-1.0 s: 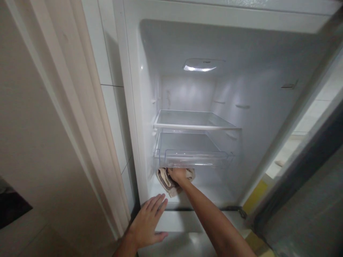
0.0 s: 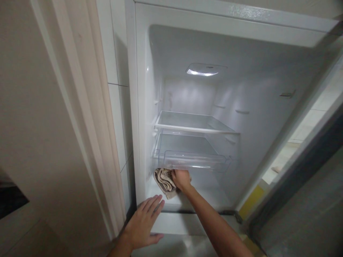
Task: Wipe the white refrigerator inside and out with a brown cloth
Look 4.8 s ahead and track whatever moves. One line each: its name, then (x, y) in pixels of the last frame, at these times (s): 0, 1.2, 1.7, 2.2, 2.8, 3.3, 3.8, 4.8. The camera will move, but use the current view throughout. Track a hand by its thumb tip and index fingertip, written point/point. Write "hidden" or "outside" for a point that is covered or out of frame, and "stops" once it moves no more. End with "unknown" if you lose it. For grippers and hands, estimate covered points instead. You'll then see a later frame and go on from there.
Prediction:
brown patterned cloth: (167, 181) (171, 175) (165, 176) (159, 177) (202, 176) stops
right hand: (173, 171)/(173, 170) (173, 182)/(172, 172) unknown

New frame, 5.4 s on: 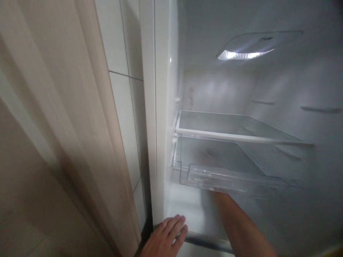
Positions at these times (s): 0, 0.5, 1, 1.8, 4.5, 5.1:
brown patterned cloth: (203, 188) (179, 182) (235, 197) (178, 176) (181, 176) (226, 196)
left hand: (178, 240)/(186, 228) outside/(185, 225) outside/(187, 228) outside/(186, 226) (180, 251)/(186, 227) outside/(187, 229)

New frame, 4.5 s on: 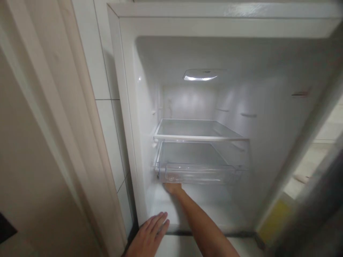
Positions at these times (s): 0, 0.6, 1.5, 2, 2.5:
brown patterned cloth: (166, 178) (203, 190) (207, 186) (185, 189) (160, 192)
left hand: (165, 245)/(169, 221) outside/(169, 222) outside/(169, 222) (161, 235)/(170, 224) outside/(169, 222)
right hand: (163, 182)/(163, 178) (204, 198)/(203, 188) (205, 186)/(207, 185) unknown

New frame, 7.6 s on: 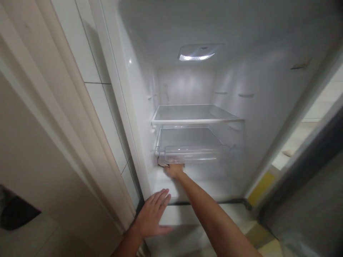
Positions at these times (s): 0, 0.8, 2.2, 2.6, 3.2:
brown patterned cloth: (166, 163) (222, 174) hidden hidden hidden
left hand: (170, 231)/(171, 196) (171, 224)/(171, 197) (171, 234)/(171, 197) (172, 234)/(172, 196) (170, 227)/(171, 197)
right hand: (165, 165)/(166, 162) (218, 178)/(215, 177) unknown

